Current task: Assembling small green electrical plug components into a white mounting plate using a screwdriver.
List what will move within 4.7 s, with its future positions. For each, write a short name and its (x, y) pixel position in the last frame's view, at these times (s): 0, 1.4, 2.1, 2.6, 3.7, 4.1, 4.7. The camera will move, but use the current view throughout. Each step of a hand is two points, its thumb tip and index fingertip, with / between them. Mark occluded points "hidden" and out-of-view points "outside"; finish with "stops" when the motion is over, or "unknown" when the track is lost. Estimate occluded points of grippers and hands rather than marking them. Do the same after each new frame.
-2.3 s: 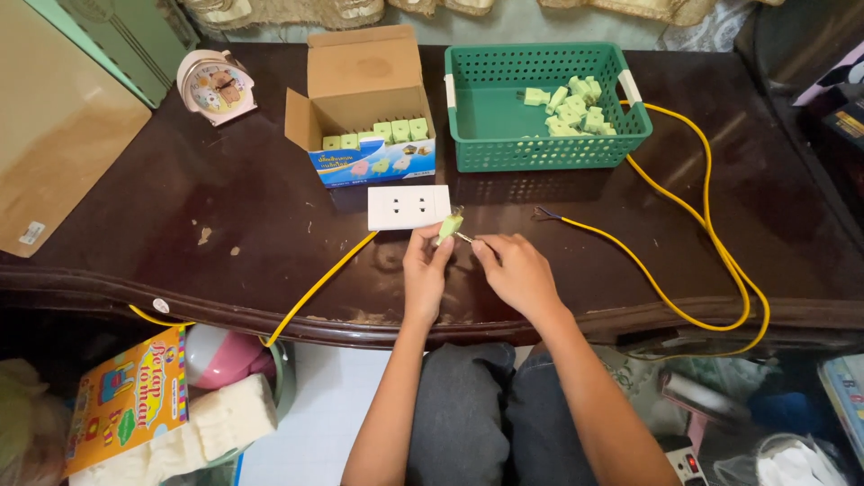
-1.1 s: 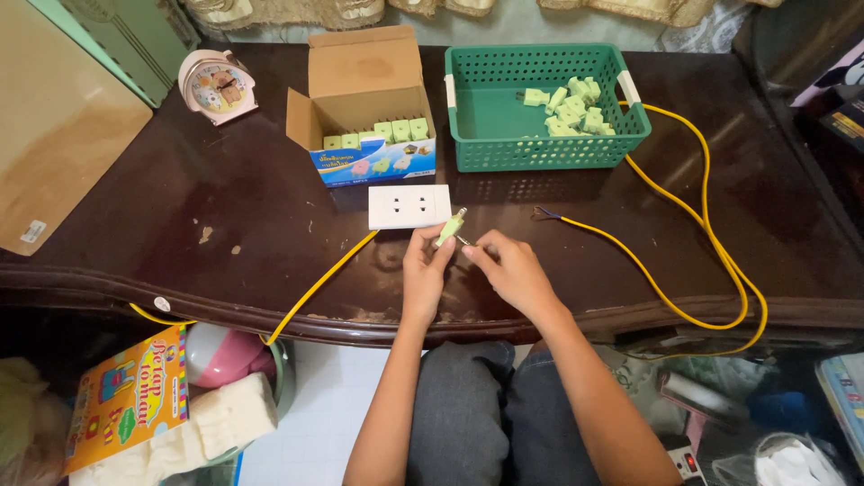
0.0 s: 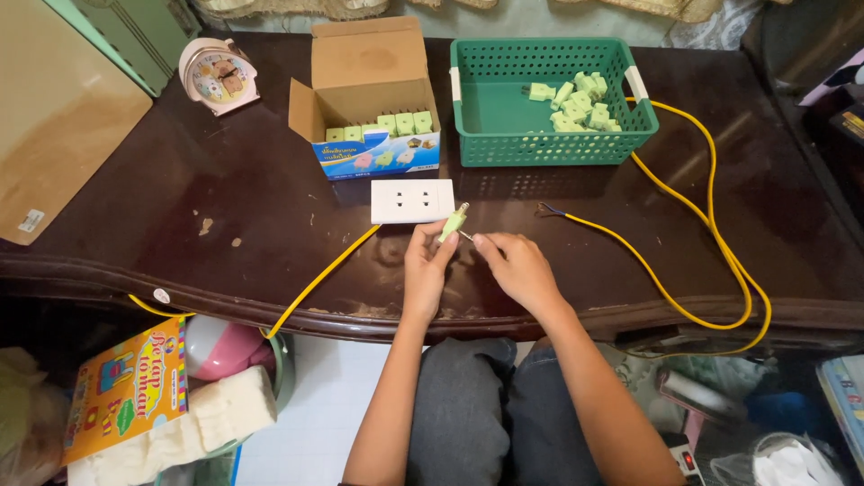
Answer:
yellow-handled screwdriver: (471, 239) (470, 237) (471, 236) (485, 262) (465, 244) (472, 265) (472, 268)
light green plug: (452, 224) (452, 222) (454, 222) (456, 221) (442, 221) (443, 224) (386, 196)
left hand: (454, 235)/(448, 223) (453, 234)/(448, 218) (453, 235)/(450, 219) (452, 236)/(450, 219) (439, 235)/(436, 217) (438, 235)/(436, 217) (386, 207)/(377, 190)
right hand: (474, 237)/(473, 243) (477, 235)/(477, 253) (478, 237)/(474, 246) (469, 251)/(473, 257) (459, 247)/(466, 252) (464, 236)/(458, 263) (456, 242)/(451, 257)

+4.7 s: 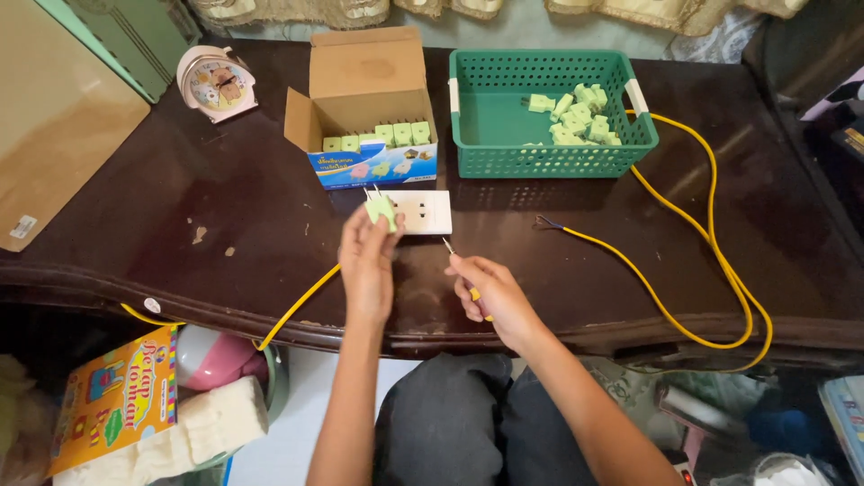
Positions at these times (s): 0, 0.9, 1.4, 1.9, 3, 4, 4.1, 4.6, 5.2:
yellow-handled screwdriver: (468, 283) (450, 256) (445, 252) (440, 246) hidden (515, 237) (512, 237) (527, 238) (511, 242)
light green plug: (381, 211) (348, 124) (358, 126) (365, 134) (359, 145) stops
light green plug body: (532, 144) (532, 144) (532, 144) (532, 144) (537, 144) (486, 252) (486, 258) stops
left hand: (381, 220)/(373, 203) (338, 124)/(338, 118) (358, 127)/(350, 112) (365, 131)/(354, 124) (528, 146)/(533, 147) (476, 252)/(486, 241) (469, 253)/(481, 244) (478, 259)/(473, 247) (486, 278)/(482, 253)
right hand: (452, 257)/(447, 272) (446, 255)/(440, 269) (443, 255)/(438, 270) (441, 253)/(436, 266) (454, 261)/(446, 261) (512, 244)/(511, 229) (509, 240)/(511, 233) (541, 227)/(548, 221) (517, 228)/(521, 213)

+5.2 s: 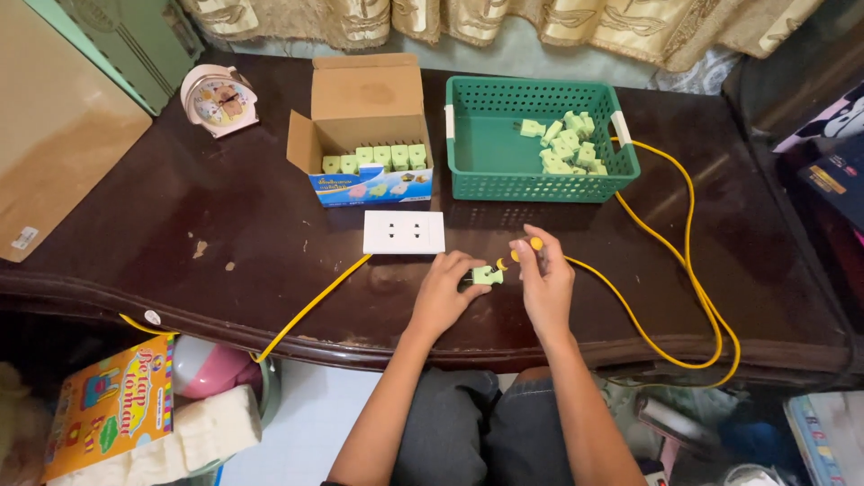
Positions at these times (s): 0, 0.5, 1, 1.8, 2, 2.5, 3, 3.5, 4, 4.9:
yellow-handled screwdriver: (514, 257) (497, 256) (493, 259) (500, 257) (498, 258) (497, 260) (500, 260) (503, 259) (501, 259) (493, 257)
right hand: (520, 244)/(524, 229) (496, 248)/(501, 225) (497, 248)/(484, 239) (505, 246)/(505, 233) (506, 246)/(495, 234) (502, 248)/(498, 235) (501, 248)/(512, 239) (505, 244)/(515, 239) (507, 245)/(517, 231) (495, 244)/(495, 235)

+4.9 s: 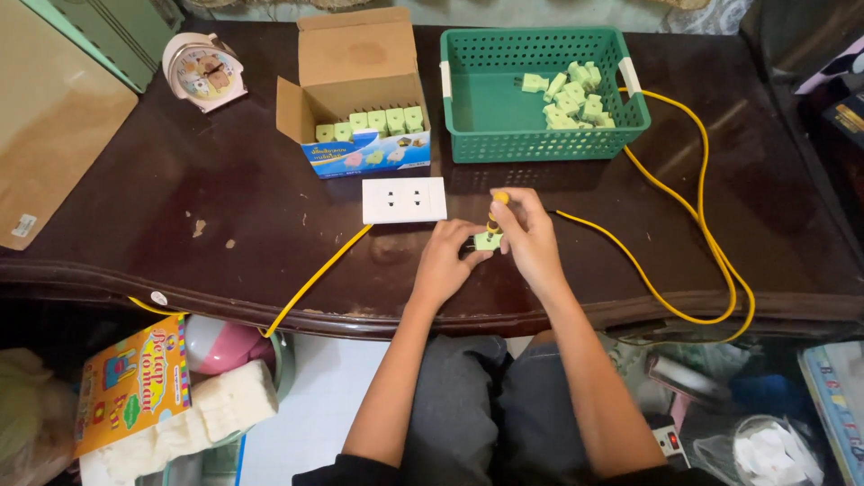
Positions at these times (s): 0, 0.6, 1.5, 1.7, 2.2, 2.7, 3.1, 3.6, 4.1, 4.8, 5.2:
yellow-handled screwdriver: (495, 217) (498, 219) (506, 220) (510, 217) (506, 220) (499, 220) (509, 218) (510, 213) (502, 216) (504, 217) (516, 212)
right hand: (496, 203)/(496, 194) (498, 205)/(499, 195) (506, 203)/(511, 197) (516, 199)/(518, 194) (504, 204)/(507, 196) (502, 204)/(509, 197) (518, 199)/(522, 197) (523, 198)/(520, 188) (513, 203)/(509, 188) (508, 203)/(512, 191) (535, 196)/(531, 190)

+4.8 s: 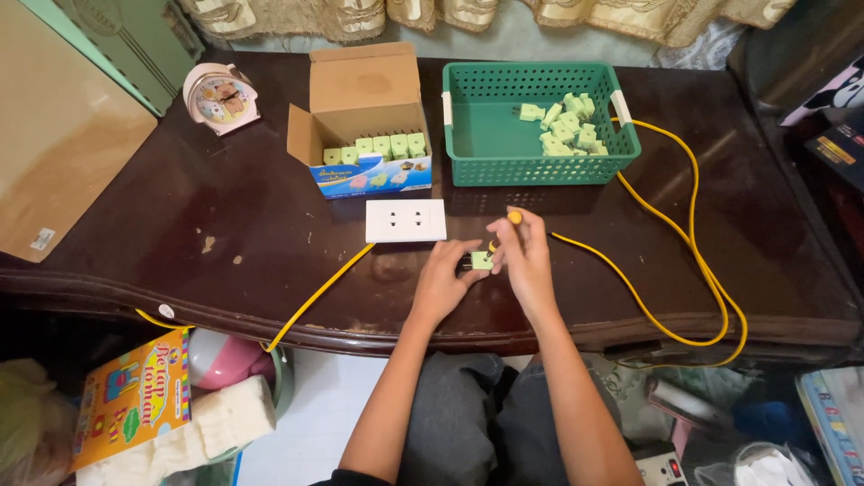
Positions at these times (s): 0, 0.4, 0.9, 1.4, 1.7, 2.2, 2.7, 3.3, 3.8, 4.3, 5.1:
yellow-handled screwdriver: (501, 238) (512, 233) (505, 237) (506, 225) (505, 227) (506, 227) (507, 228) (507, 228) (520, 214) (520, 234) (513, 230)
light green plug body: (483, 261) (486, 260) (480, 280) (483, 263) (488, 252) (483, 265) stops
left hand: (486, 274)/(481, 243) (486, 273)/(480, 242) (481, 297)/(464, 241) (485, 277)/(479, 255) (488, 264)/(484, 245) (484, 278)/(477, 258) (484, 287)/(476, 277) (498, 263)/(485, 246) (491, 261)/(477, 234) (464, 257)/(460, 262) (461, 254)/(457, 266)
right hand: (505, 224)/(508, 213) (530, 218)/(526, 212) (520, 219)/(517, 218) (523, 218)/(521, 214) (522, 218)/(521, 213) (524, 219)/(523, 216) (524, 220)/(523, 216) (525, 218)/(523, 214) (539, 220)/(542, 223) (518, 226)/(515, 220) (515, 218)/(500, 226)

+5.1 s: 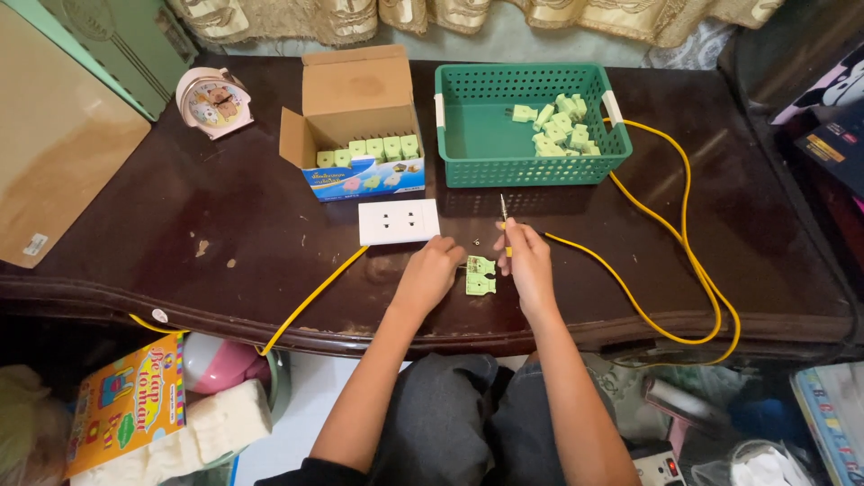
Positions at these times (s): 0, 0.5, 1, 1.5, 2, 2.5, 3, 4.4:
yellow-handled screwdriver: (508, 232) (506, 232) (481, 237) (482, 239) (482, 239) (484, 246) (491, 246) (492, 246)
metal plug prong: (462, 262) (455, 241) (447, 217) (450, 216) (452, 218) (453, 231) (459, 236) (459, 240)
left hand: (457, 257)/(453, 268) (459, 256)/(458, 264) (443, 227)/(445, 223) (446, 224)/(444, 221) (450, 227)/(448, 217) (451, 240)/(447, 230) (457, 247)/(456, 236) (459, 249)/(457, 241)
right hand: (510, 220)/(495, 229) (507, 221)/(494, 228) (484, 235)/(479, 243) (474, 241)/(474, 238) (471, 244)/(474, 238) (473, 256)/(483, 243) (484, 254)/(487, 248) (484, 256)/(487, 246)

